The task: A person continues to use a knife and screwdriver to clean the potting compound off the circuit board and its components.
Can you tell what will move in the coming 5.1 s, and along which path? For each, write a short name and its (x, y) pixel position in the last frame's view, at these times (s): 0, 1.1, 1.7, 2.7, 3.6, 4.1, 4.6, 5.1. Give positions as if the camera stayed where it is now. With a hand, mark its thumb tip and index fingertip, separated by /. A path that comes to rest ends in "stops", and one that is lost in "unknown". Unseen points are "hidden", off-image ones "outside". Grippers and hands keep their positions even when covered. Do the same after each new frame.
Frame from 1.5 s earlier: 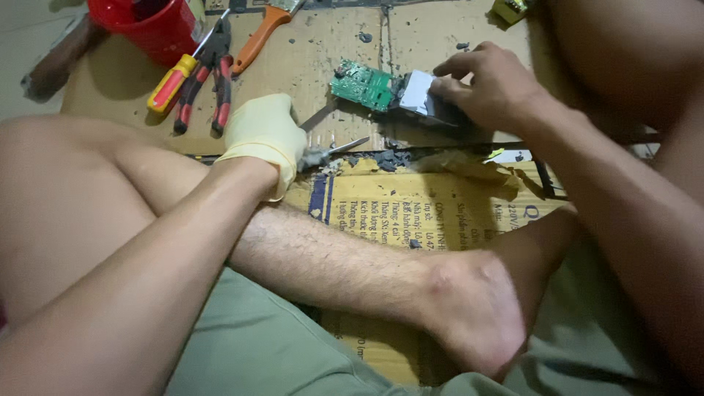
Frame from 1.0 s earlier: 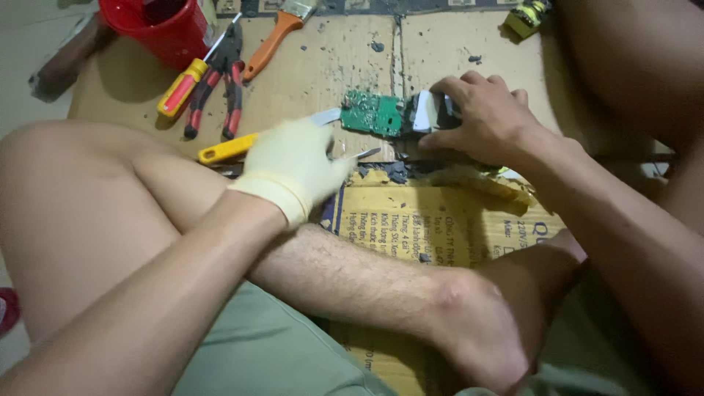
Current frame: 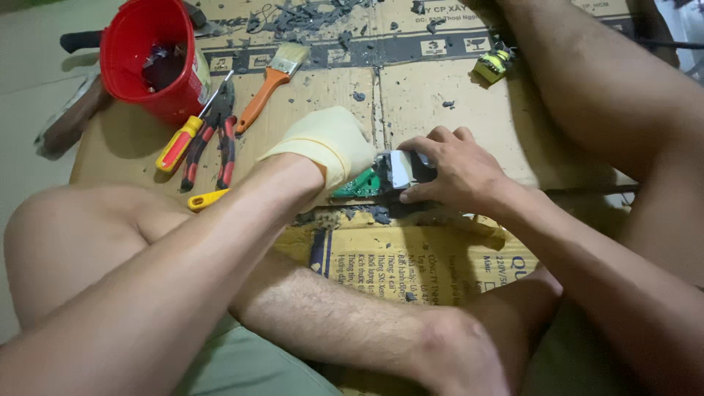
green circuit board with gray potting block: (385, 175) (356, 175) (380, 178) (411, 171) (364, 177) (378, 179) (399, 158) (394, 172)
wooden-handled flat screwdriver: (376, 155) hidden hidden hidden (337, 184) (325, 185) (319, 176) (369, 207)
left hand: (367, 150)/(361, 160) (456, 186)/(431, 185) (373, 149)/(358, 159) (391, 179)/(390, 185) (335, 191)/(341, 193) (328, 187)/(335, 185) (323, 176)/(323, 169) (372, 219)/(374, 196)
right hand: (399, 198)/(404, 146) (413, 198)/(420, 169) (401, 205)/(410, 154) (404, 197)/(411, 161) (381, 181)/(384, 176) (410, 194)/(417, 164) (429, 193)/(437, 161) (412, 207)/(443, 168)

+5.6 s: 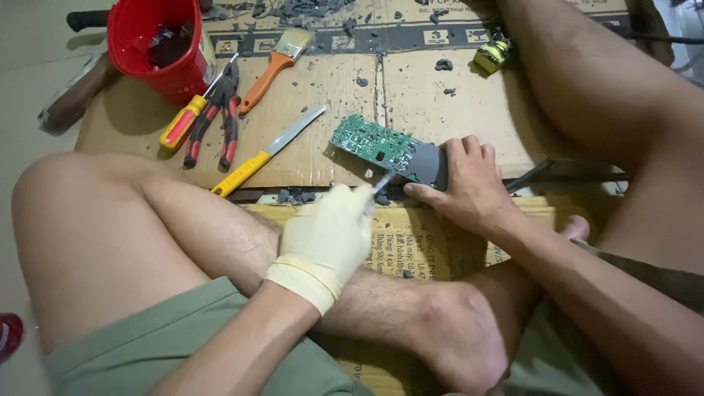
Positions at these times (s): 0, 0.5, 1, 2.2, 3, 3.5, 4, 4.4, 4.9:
green circuit board with gray potting block: (389, 150) (389, 149) (407, 128) stops
wooden-handled flat screwdriver: (374, 190) (360, 180) stops
yellow-handled knife: (267, 153) (267, 153) (245, 174) (359, 141) (358, 138) (370, 139) (367, 138) stops
left hand: (364, 211)/(366, 205) (353, 198)/(353, 171) (320, 153)/(314, 158) (360, 140)/(346, 147) (358, 133)/(350, 145) (373, 136)/(351, 147) (364, 135)/(348, 150) (364, 137)/(350, 148) (360, 137)/(344, 144)
right hand: (409, 186)/(439, 154) (408, 184)/(442, 153) (414, 162)/(455, 146) (412, 165)/(454, 148) (412, 165)/(452, 146) (409, 167)/(453, 148) stops

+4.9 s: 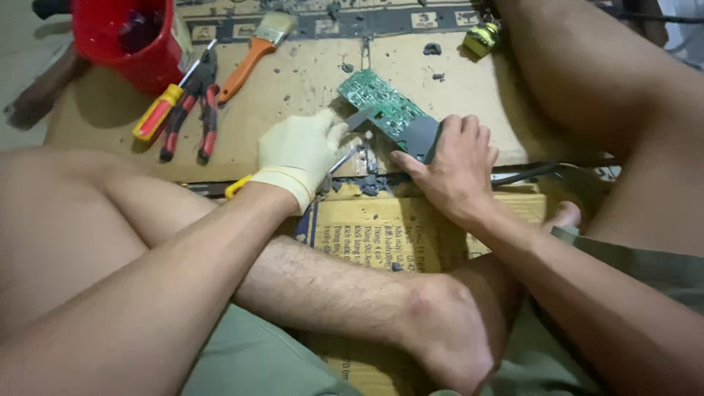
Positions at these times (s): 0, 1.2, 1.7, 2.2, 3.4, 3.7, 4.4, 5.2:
green circuit board with gray potting block: (391, 114) (390, 113) (392, 111) (396, 105) (391, 111) (391, 112) (380, 123) (373, 129)
wooden-handled flat screwdriver: (333, 168) (333, 168) (333, 168) (333, 168) (333, 168) (333, 168) (333, 168) (383, 164)
yellow-handled knife: (348, 125) (347, 129) (362, 135) (371, 130) (374, 129) (368, 139) (262, 153) (262, 153)
left hand: (346, 126)/(330, 135) (345, 126)/(336, 138) (361, 134)/(344, 146) (366, 130)/(347, 141) (374, 121)/(358, 137) (362, 140)/(347, 150) (345, 148)/(322, 144) (370, 159)/(369, 155)
right hand: (395, 158)/(443, 134) (398, 152)/(441, 134) (396, 145)/(443, 135) (397, 136)/(442, 134) (393, 156)/(438, 135) (395, 159)/(440, 137) (386, 162)/(423, 116) (391, 169)/(421, 123)

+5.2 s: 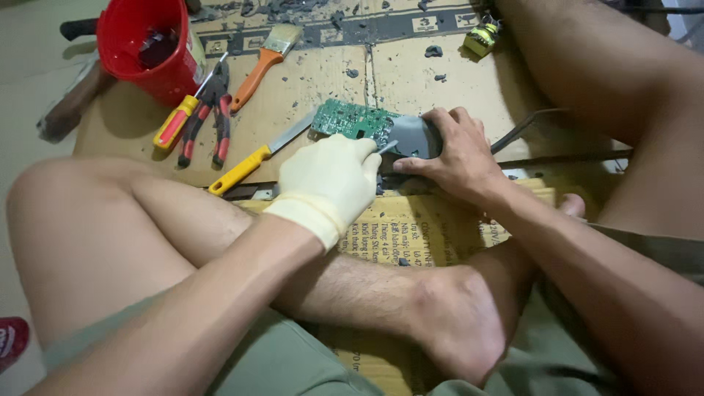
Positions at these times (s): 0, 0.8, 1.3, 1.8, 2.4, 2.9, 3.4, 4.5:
green circuit board with gray potting block: (376, 128) (378, 127) (375, 126) (373, 124) (405, 127) (403, 127) (379, 119) (352, 108)
wooden-handled flat screwdriver: (381, 152) (387, 149) (385, 144) (390, 131) (398, 115) hidden hidden hidden
left hand: (372, 153)/(372, 151) (373, 173)/(376, 168) (366, 160)/(370, 160) (384, 155)/(390, 164) (398, 127)/(389, 139) (398, 133)/(386, 142) (396, 145)/(403, 156) (421, 119)/(402, 128)
right hand: (395, 165)/(423, 121) (400, 164)/(421, 121) (398, 164)/(421, 121) (401, 163)/(423, 122) (398, 164)/(424, 121) (400, 164)/(436, 126) stops

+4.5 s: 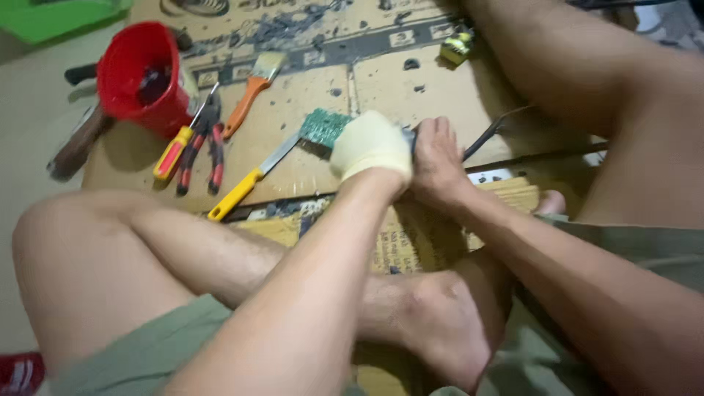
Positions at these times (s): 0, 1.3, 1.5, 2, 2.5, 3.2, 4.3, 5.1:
green circuit board with gray potting block: (332, 129) (356, 143) (353, 136) (357, 127) (357, 135) (345, 132) (349, 138) (351, 136)
wooden-handled flat screwdriver: hidden (344, 181) (357, 161) (366, 152) (375, 144) (302, 200) stops
orange-handled paintbrush: (253, 89) (253, 89) (253, 89) (253, 89) (253, 89) (253, 89) (288, 20) (297, 1)
left hand: (395, 134)/(381, 143) (338, 184)/(345, 178) (347, 170)/(356, 150) (370, 152)/(374, 158) (367, 158)/(372, 146) (259, 172)/(255, 176) (253, 30)/(258, 43) (292, 3)/outside
right hand: (389, 174)/(416, 139) (371, 32)/(388, 36) (375, 165)/(407, 130) (386, 170)/(406, 137) (378, 163)/(405, 137) (367, 131)/(388, 133) (371, 156)/(390, 134) (375, 154)/(388, 138)

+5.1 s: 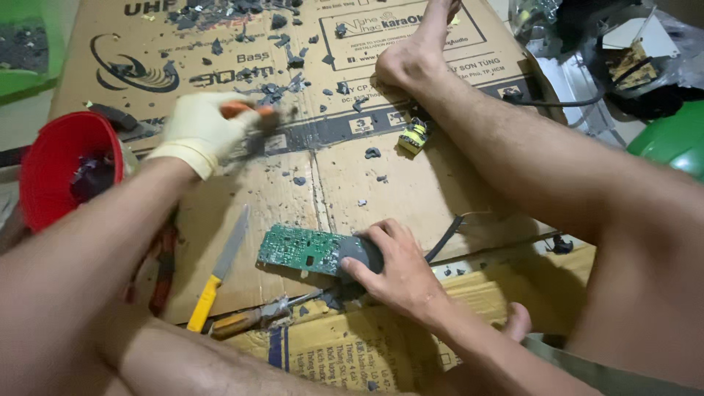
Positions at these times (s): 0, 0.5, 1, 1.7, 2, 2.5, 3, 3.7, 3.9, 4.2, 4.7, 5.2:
yellow-handled knife: (217, 273) (217, 273) (217, 273) (217, 273) (217, 273) (217, 273) (217, 273) (217, 273) (217, 273) (222, 273) (224, 265) (279, 265)
orange-handled paintbrush: (259, 113) (354, 138) (298, 185) (260, 131) (339, 171) (290, 164) (216, 110) (227, 91) (208, 168) stops
left hand: (253, 118)/(256, 110) (357, 136)/(356, 134) (295, 169)/(297, 181) (266, 123)/(265, 126) (329, 157)/(335, 156) (288, 172)/(291, 170) (210, 113)/(211, 107) (229, 105)/(223, 96) (211, 207)/(187, 204) (248, 295)/(220, 294) (221, 283)/(213, 278) (276, 271)/(279, 276)
right hand: (346, 265)/(357, 241) (347, 264)/(359, 239) (348, 262)/(358, 240) (341, 289)/(358, 239) (345, 287)/(359, 235) (347, 286)/(361, 236) (348, 287)/(360, 236) (362, 289)/(364, 234) (356, 287)/(360, 236) (341, 281)/(350, 231) (340, 284)/(361, 237) (336, 244)/(347, 236)

